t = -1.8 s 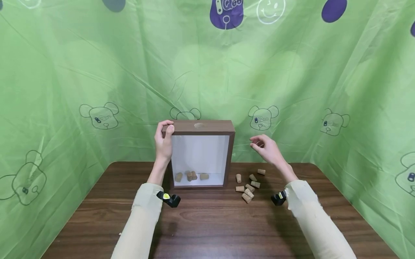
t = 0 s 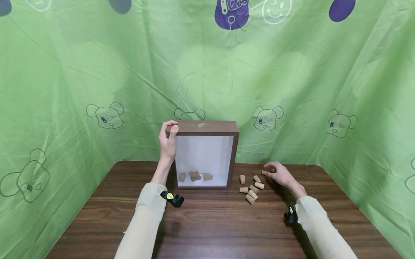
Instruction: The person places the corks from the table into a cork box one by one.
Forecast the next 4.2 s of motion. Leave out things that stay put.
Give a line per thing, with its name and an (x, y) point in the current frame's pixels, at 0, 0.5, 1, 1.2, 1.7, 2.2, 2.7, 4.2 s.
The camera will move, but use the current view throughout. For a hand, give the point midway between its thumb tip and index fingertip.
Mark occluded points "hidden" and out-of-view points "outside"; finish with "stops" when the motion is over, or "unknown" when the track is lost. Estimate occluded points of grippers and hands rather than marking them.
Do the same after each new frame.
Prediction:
tan cork: (266, 173) (266, 172) (266, 169) (266, 166) (262, 156) (256, 143) (246, 130) (207, 124)
right hand: (265, 171) (266, 173) (266, 169) (267, 167) (263, 157) (257, 145) (246, 132) (208, 124)

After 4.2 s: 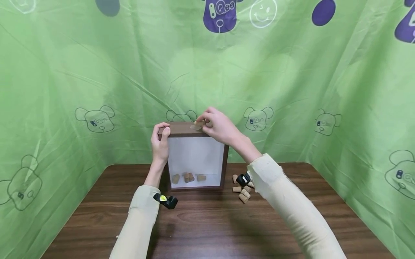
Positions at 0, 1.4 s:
right hand: (200, 125) (227, 129)

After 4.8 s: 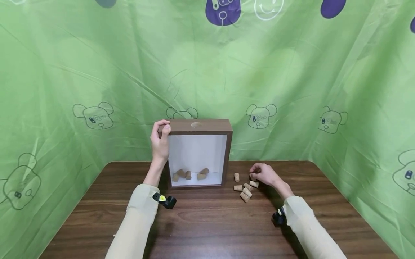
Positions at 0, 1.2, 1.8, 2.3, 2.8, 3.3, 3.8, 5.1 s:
tan cork: (252, 176) (254, 150) (248, 133) (225, 123) (206, 122) (198, 124) hidden hidden
right hand: (251, 175) (252, 149) (246, 130) (223, 120) (203, 118) (196, 121) (200, 122) (233, 154)

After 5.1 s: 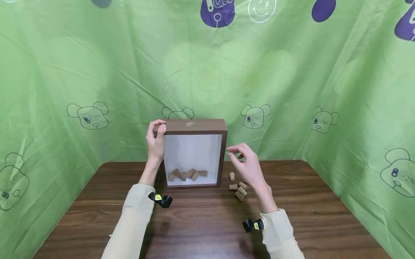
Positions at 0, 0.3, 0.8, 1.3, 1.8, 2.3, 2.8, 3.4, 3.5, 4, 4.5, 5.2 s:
tan cork: (249, 181) (249, 181) (249, 181) (249, 181) (249, 181) (251, 182) (251, 177) (251, 169) (251, 168) (251, 162) (251, 157) (249, 152)
right hand: (228, 153) (233, 158) (241, 168) (247, 175) (247, 179) (249, 182) (248, 176) (248, 168) (248, 167) (249, 160) (250, 157) (248, 152)

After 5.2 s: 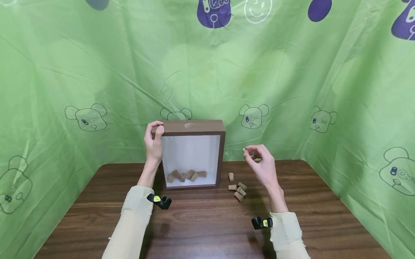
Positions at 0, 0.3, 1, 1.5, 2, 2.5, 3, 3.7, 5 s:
tan cork: (246, 152) (246, 149) (233, 124) (216, 116) (205, 114) (197, 113) (191, 115) (193, 156) hidden
right hand: (245, 152) (246, 150) (231, 126) (215, 118) (203, 115) (194, 114) (189, 115) (189, 116) (234, 140)

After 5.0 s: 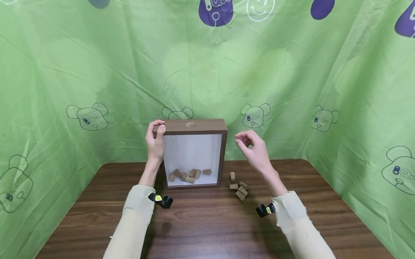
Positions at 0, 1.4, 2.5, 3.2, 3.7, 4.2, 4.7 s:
tan cork: (244, 186) (244, 186) (244, 186) (246, 188) (240, 175) (236, 146) (231, 132)
right hand: (236, 140) (243, 180) (246, 190) (246, 189) (241, 175) (238, 147) (233, 133)

